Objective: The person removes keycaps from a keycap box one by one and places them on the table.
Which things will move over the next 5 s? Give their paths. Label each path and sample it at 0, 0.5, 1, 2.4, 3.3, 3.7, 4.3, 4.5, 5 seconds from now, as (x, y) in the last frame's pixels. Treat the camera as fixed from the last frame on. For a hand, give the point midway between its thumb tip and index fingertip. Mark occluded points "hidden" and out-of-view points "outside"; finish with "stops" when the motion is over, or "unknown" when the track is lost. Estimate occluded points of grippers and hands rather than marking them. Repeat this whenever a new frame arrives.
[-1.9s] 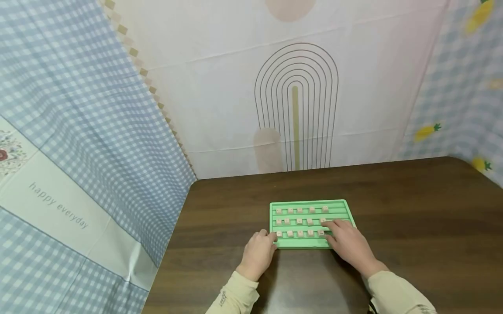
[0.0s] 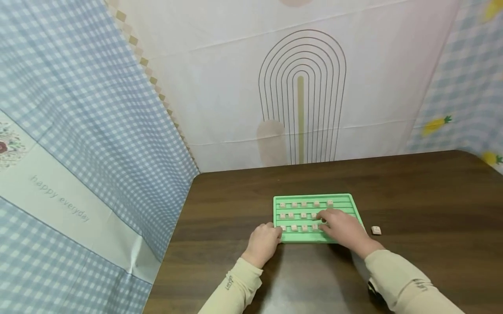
beige keycap: (315, 227) (314, 226) (342, 214) (387, 228) stops
beige keycap: (304, 228) (304, 228) (304, 228) (304, 228) (334, 211) (399, 222) (398, 229) stops
right hand: (320, 224) (313, 227) (340, 215) (309, 224) (335, 212) (397, 221) (392, 220) (358, 213) (294, 227)

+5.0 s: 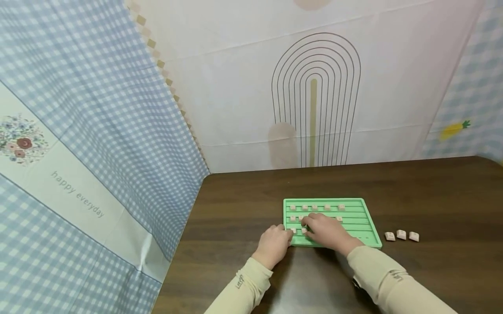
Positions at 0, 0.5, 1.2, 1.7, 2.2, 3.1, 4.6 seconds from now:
beige keycap: (304, 230) (304, 228) (421, 228) (423, 234) stops
beige keycap: (294, 231) (294, 231) (294, 231) (294, 231) (294, 231) (305, 217) hidden
right hand: (304, 229) (306, 228) (418, 227) (416, 227) (319, 222) (306, 217) (387, 212)

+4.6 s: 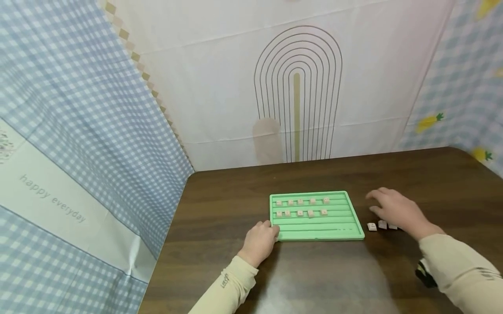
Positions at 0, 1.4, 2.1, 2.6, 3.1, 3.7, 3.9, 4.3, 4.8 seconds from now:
beige keycap: (324, 212) (339, 205) (375, 240) hidden hidden hidden (378, 240) stops
beige keycap: (310, 214) (310, 214) (310, 214) (310, 214) (310, 213) (318, 209) (347, 209) (389, 238) (390, 240)
right hand: (369, 204) (338, 208) (372, 238) (345, 220) (309, 213) (319, 211) (346, 213) (386, 238) (378, 230)

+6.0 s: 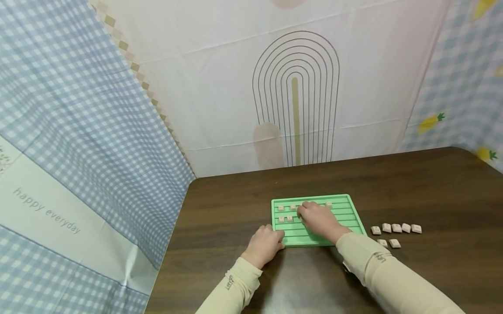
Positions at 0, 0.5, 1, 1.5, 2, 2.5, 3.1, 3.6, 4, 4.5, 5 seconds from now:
beige keycap: (300, 216) (350, 213) (408, 244) stops
beige keycap: (289, 218) (289, 218) (289, 218) (289, 218) (289, 218) (288, 219) (323, 207) (414, 238) (415, 243) stops
right hand: (302, 217) (347, 214) (404, 246) (384, 228) (293, 216) (288, 216) (323, 209) (410, 241) (409, 241) (318, 214) (281, 218)

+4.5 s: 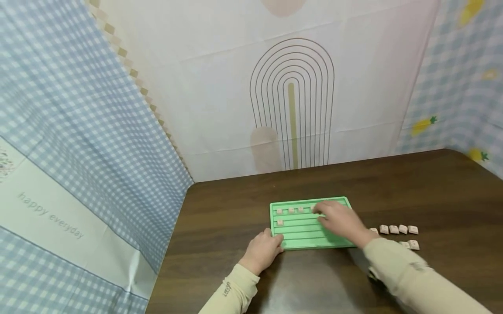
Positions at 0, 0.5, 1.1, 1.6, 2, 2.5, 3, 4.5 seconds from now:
beige keycap: (280, 222) (280, 224) (291, 214) (400, 226) (422, 245) stops
beige keycap: (326, 207) (326, 207) (326, 207) (326, 207) (326, 207) (326, 207) (325, 207) (383, 258)
right hand: (317, 216) (280, 221) (292, 214) (393, 227) (420, 243) (378, 214) (325, 207) (381, 257)

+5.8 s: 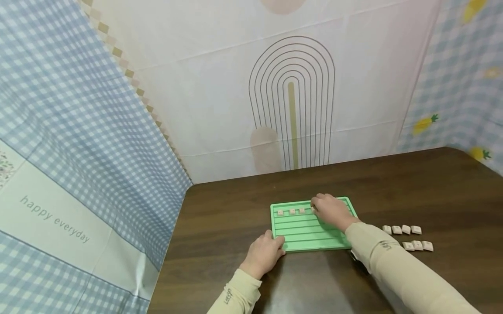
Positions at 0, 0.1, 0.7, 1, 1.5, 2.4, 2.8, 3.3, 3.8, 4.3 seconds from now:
beige keycap: (314, 208) (313, 206) (393, 242) (400, 258) (403, 260) (403, 260) (403, 260) (403, 260) (403, 260) hidden
beige keycap: (302, 210) (302, 210) (302, 210) (302, 210) (302, 210) (301, 211) (314, 200) (415, 251) (416, 260) hidden
right hand: (313, 208) (313, 205) (384, 243) (399, 258) (378, 233) (301, 210) (313, 202) (408, 250) (411, 258) (320, 210)

